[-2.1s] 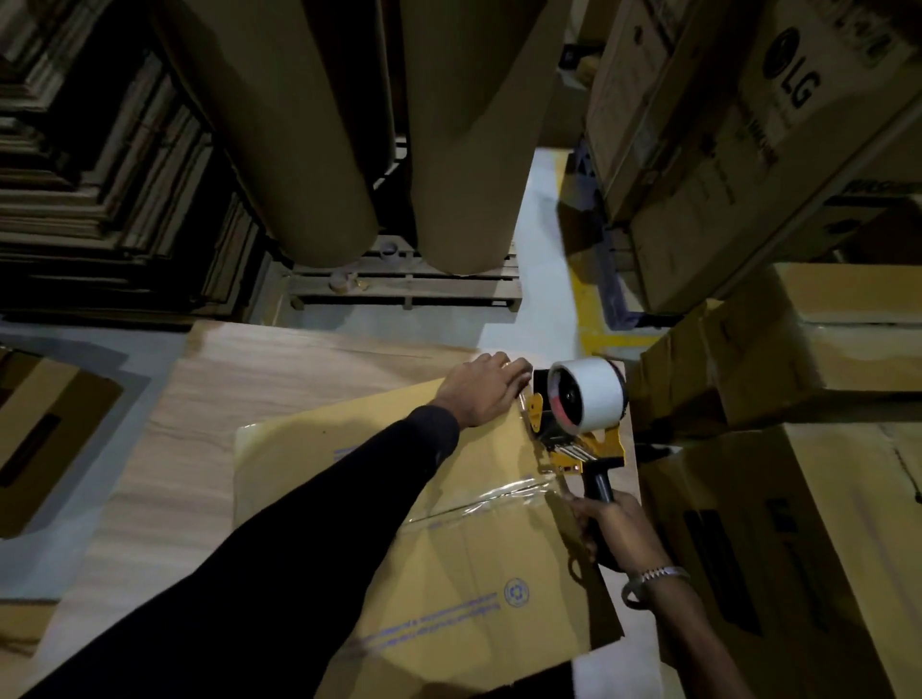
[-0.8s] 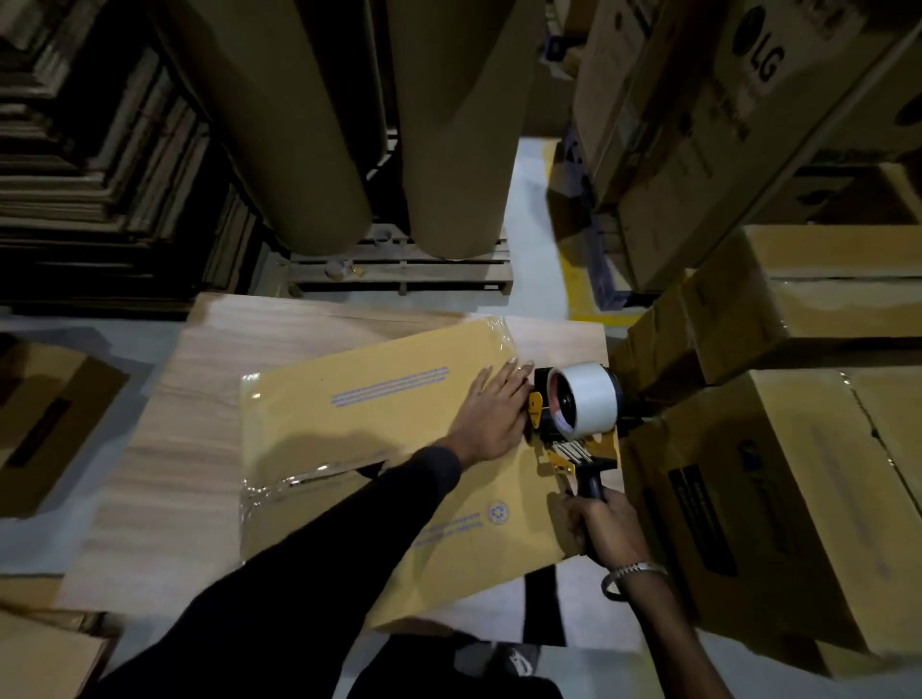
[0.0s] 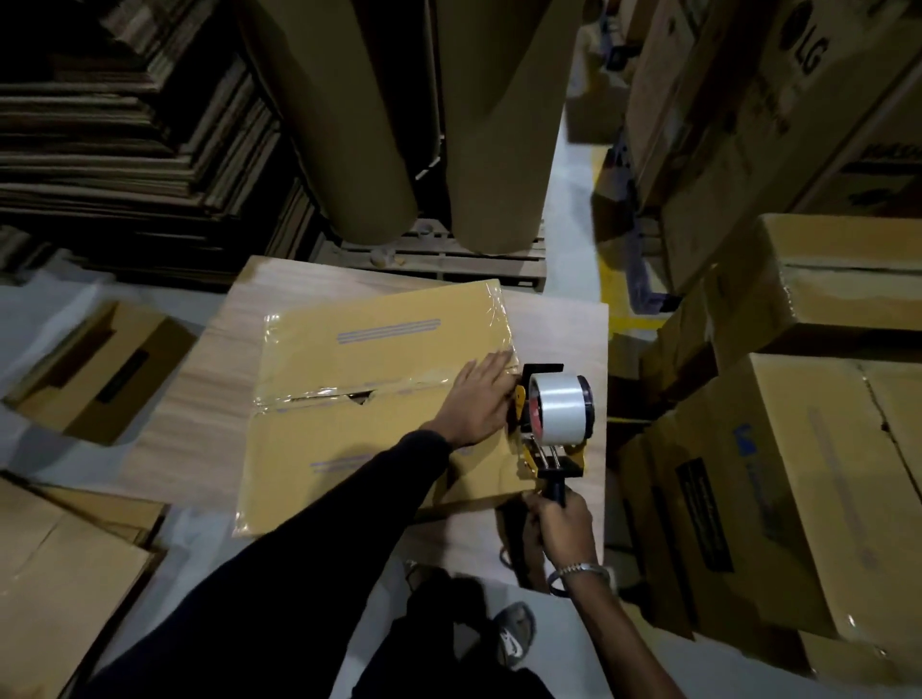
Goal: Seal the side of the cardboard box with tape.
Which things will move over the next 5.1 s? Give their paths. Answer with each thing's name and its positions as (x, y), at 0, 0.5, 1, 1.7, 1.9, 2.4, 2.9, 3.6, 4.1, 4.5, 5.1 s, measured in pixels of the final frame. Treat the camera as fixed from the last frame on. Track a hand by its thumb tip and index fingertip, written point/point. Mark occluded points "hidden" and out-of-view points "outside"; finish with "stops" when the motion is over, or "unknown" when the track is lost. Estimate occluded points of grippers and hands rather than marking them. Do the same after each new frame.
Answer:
flat cardboard box with blue print: (383, 396) (382, 400) (387, 398) (388, 399) (388, 400) (389, 400) (391, 396) (348, 403) (342, 407) (343, 407) (338, 401)
yellow and black tape dispenser: (553, 435) (576, 479) (574, 484) (582, 531) (588, 520) (596, 519) (577, 566) (576, 433) (547, 436) stops
left hand: (504, 402)/(515, 372) (517, 390)/(526, 374) (529, 424)/(533, 394) (551, 440)/(535, 396) (550, 443)/(533, 395) (549, 443)/(532, 399) (548, 438)/(532, 398) (484, 489)/(478, 426) (479, 525)/(456, 452) (472, 533)/(448, 453) (468, 533)/(448, 444)
right hand: (531, 501)/(531, 509) (551, 564)/(563, 580) (559, 580)/(565, 592) (559, 633)/(577, 641) (570, 629)/(584, 636) (586, 631)/(602, 641) (581, 666)/(572, 679) (561, 497)/(586, 511) (538, 500)/(570, 498) (484, 482)/(503, 458) (459, 378)/(487, 358)

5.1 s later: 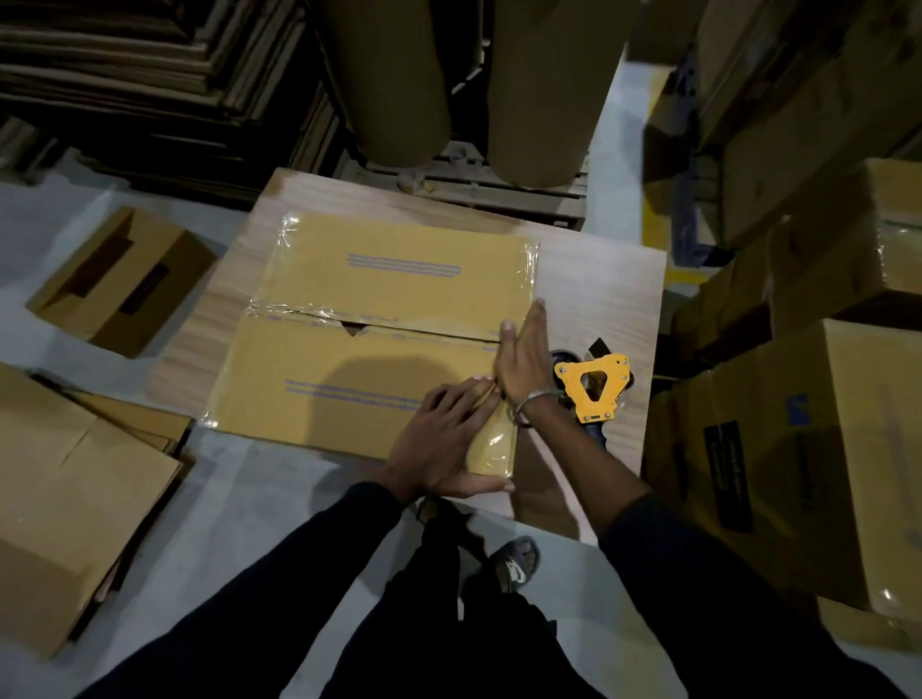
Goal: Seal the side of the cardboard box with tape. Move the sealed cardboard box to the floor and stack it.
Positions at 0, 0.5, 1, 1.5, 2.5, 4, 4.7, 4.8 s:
flat cardboard box with blue print: (383, 334) (370, 322) (368, 326) (355, 336) (343, 326) (673, 595) outside outside
left hand: (514, 481)/(495, 390) (509, 474)/(493, 386) (491, 464)/(495, 392) (375, 352)/(362, 310) (298, 216)/(294, 213) (481, 443)/(513, 383) outside outside
right hand: (510, 320)/(539, 301) (530, 238)/(527, 256) (518, 407)/(509, 408) (511, 385)/(518, 395) (497, 380)/(511, 398) outside outside outside

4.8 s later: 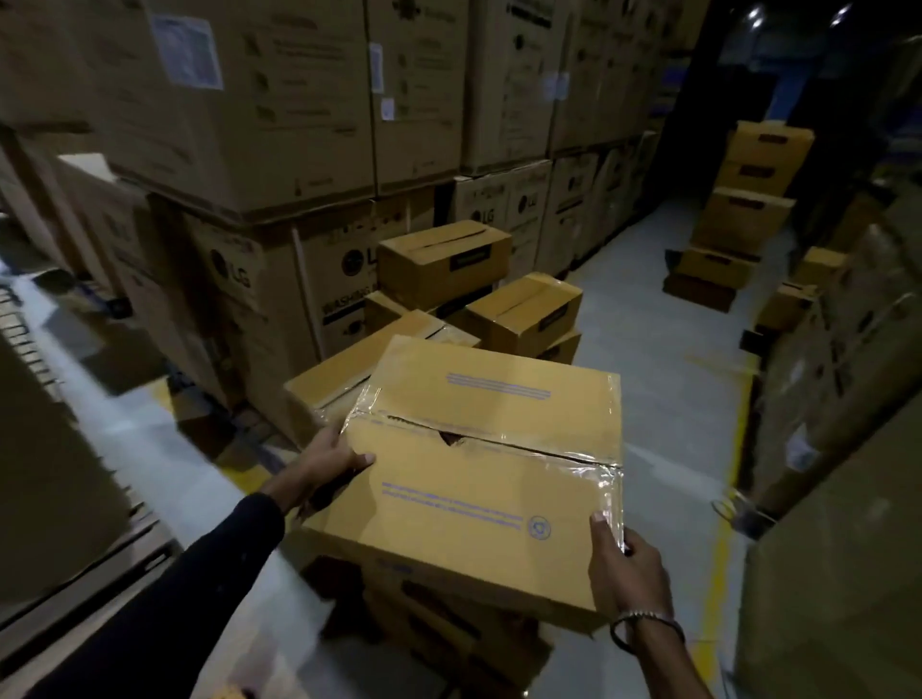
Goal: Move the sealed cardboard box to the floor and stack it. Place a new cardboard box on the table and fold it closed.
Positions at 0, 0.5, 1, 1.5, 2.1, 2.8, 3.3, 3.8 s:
flat cardboard box with blue print: (478, 461) (471, 422) (460, 429) (469, 477) (469, 477) hidden hidden hidden
yellow and black tape dispenser: (230, 693) outside outside outside outside hidden hidden hidden
left hand: (372, 462)/(361, 427) (392, 405)/(386, 381) (369, 441)/(374, 429) outside outside unknown
right hand: (601, 516)/(595, 547) (539, 490)/(537, 516) (532, 509)/(556, 507) outside outside unknown

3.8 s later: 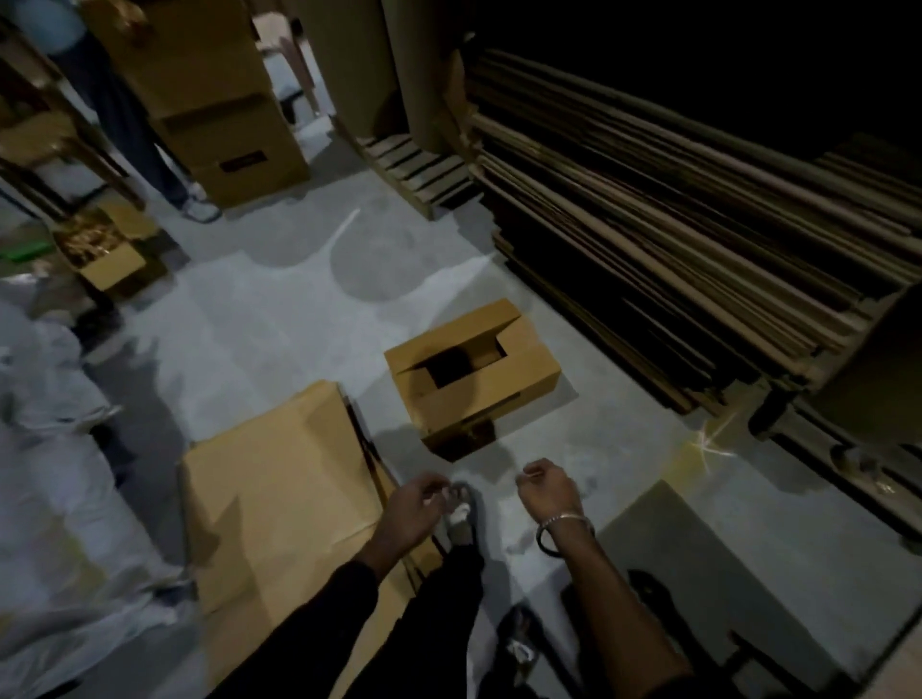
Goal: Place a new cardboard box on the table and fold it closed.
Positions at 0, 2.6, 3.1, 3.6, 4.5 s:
long plain cardboard box: (471, 375) (440, 392) (543, 468) (674, 567) outside
left hand: (448, 496)/(453, 492) (344, 382)/(345, 395) (436, 514)/(437, 544) (525, 661)/outside outside
right hand: (520, 484)/(523, 482) (484, 373)/(487, 373) (672, 526)/(674, 529) outside unknown

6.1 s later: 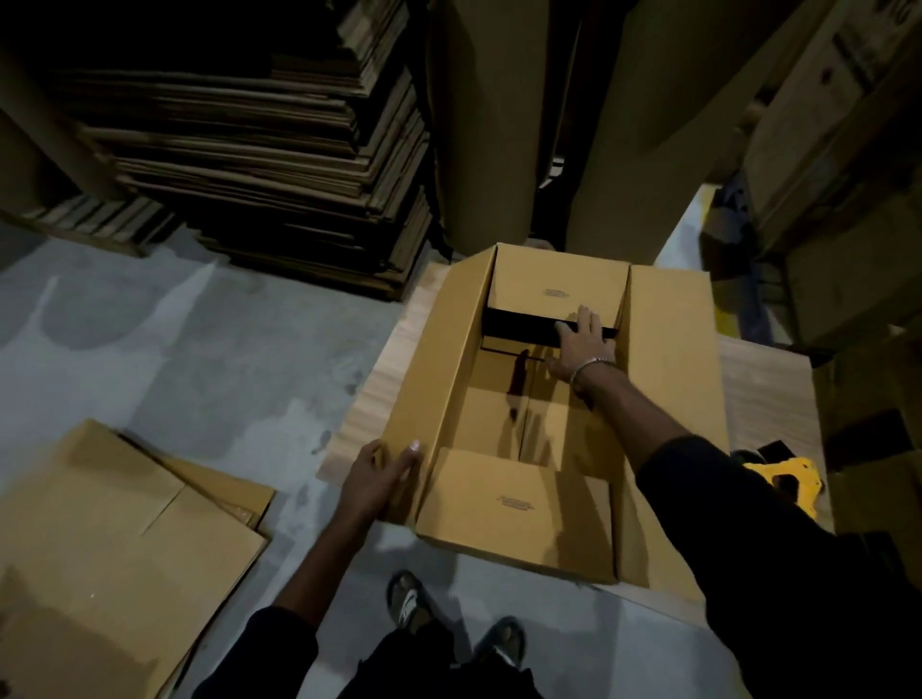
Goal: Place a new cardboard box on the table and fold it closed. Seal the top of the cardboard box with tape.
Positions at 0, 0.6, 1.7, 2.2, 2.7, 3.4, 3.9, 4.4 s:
yellow and black tape dispenser: (784, 483) (784, 483) (784, 483) (784, 483) (791, 484) (800, 459) (736, 310) (646, 296)
long plain cardboard box: (533, 411) (536, 409) (537, 396) stops
left hand: (419, 439)/(386, 437) (378, 385)/(383, 384) (505, 480)/(507, 444) (540, 464)/(533, 434) (628, 463)/(622, 425) (636, 462)/(634, 423) (624, 329)/(652, 379) (583, 336)/(591, 338)
right hand: (552, 362)/(559, 326) (591, 373)/(614, 352) (549, 481)/(558, 447) (571, 480)/(582, 451) (761, 534)/(778, 536) (780, 498)/(788, 523) (715, 389)/(710, 384) (634, 381)/(622, 375)

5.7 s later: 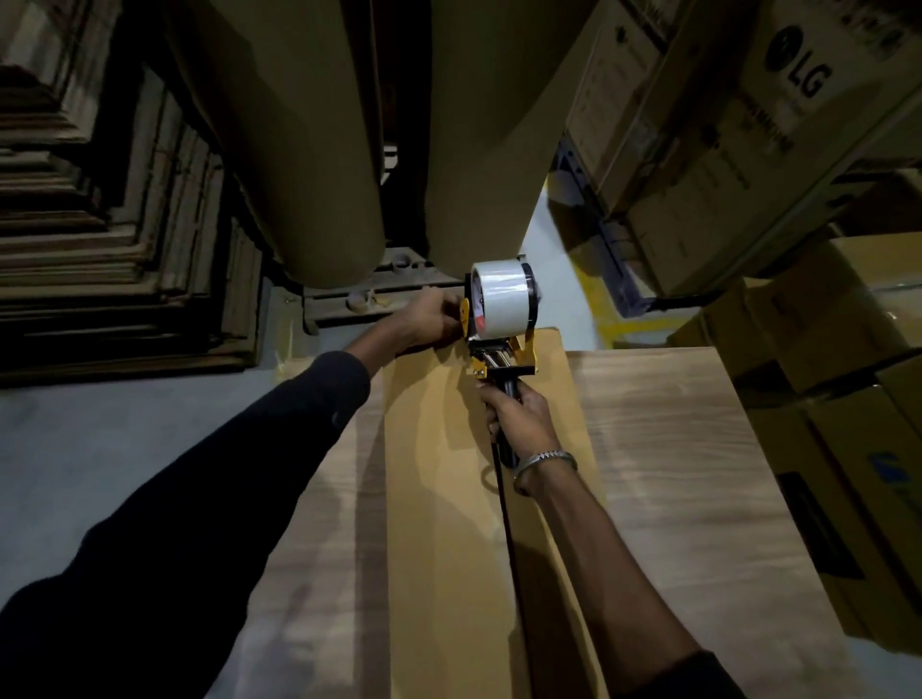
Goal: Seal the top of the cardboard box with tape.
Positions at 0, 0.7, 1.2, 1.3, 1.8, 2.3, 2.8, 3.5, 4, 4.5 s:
yellow and black tape dispenser: (500, 326) (495, 328) (516, 411) (521, 412) (518, 429) (524, 460) (530, 516) (546, 595) (548, 653) outside
long plain cardboard box: (493, 497) (494, 504) (502, 510) (502, 509) (502, 518) (504, 534) (497, 541) (504, 540) (502, 539) (507, 562)
left hand: (456, 329)/(465, 326) (453, 337)/(461, 330) (455, 334)/(464, 332) (478, 331)/(467, 342) (490, 336)/(464, 335) (482, 418)/(498, 373) (490, 423)/(500, 378) (488, 491)/(504, 446) (489, 549)/(509, 503) (511, 656)/(524, 586)
right hand: (479, 387)/(481, 391) (477, 384)/(487, 407) (491, 472)/(494, 493) (494, 474)/(497, 495) (490, 495)/(502, 517) (496, 525)/(506, 549) (501, 584)/(511, 615) (516, 671)/outside outside outside

